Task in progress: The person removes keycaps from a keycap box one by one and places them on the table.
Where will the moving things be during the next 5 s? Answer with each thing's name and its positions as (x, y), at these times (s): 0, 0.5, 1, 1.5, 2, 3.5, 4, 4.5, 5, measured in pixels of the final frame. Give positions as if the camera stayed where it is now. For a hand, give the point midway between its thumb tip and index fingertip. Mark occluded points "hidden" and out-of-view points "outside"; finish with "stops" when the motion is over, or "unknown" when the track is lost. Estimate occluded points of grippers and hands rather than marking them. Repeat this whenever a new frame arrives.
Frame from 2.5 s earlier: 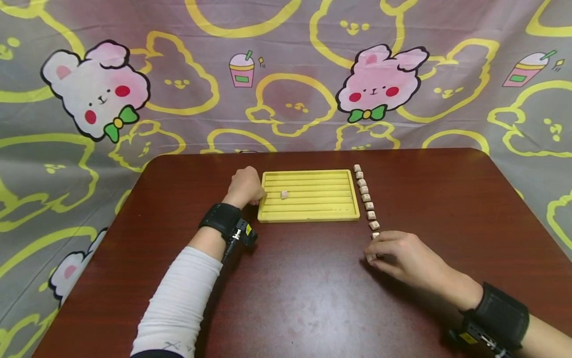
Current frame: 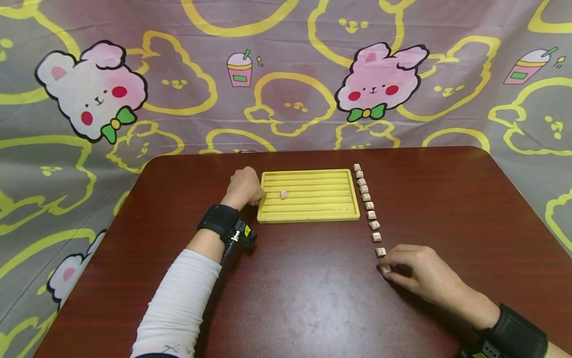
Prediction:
right hand: (364, 266) (364, 265) (365, 265) (368, 265) (362, 254) (290, 209) (278, 199) (269, 193) (266, 194)

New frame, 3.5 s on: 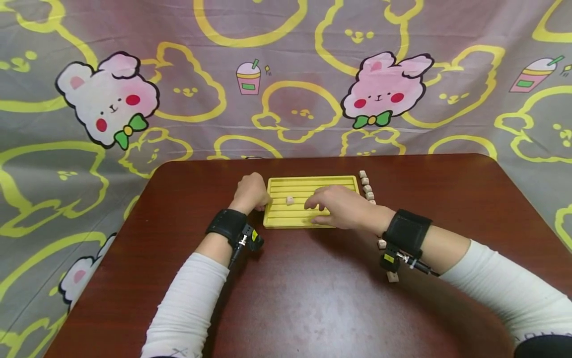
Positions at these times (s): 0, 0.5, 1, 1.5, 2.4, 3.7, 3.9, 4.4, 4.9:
beige keycap: (290, 200) (290, 200) (290, 200) (289, 201) (288, 200) (292, 198) (293, 198) (298, 196) (301, 198)
right hand: (296, 214) (284, 204) (275, 198) (273, 199) (273, 202) (278, 201) (279, 201) (283, 201) (286, 203)

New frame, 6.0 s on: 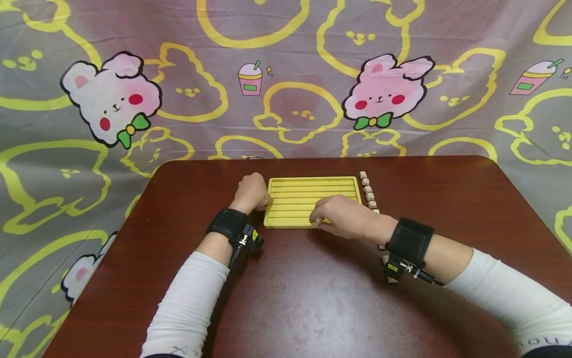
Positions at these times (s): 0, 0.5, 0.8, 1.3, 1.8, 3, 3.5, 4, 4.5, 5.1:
beige keycap: (318, 222) (329, 232) (337, 236) (348, 245) (355, 256) (382, 277) (389, 287) (395, 292) stops
right hand: (301, 224) (312, 233) (319, 237) (331, 247) (339, 255) (366, 276) (370, 284) (374, 288) stops

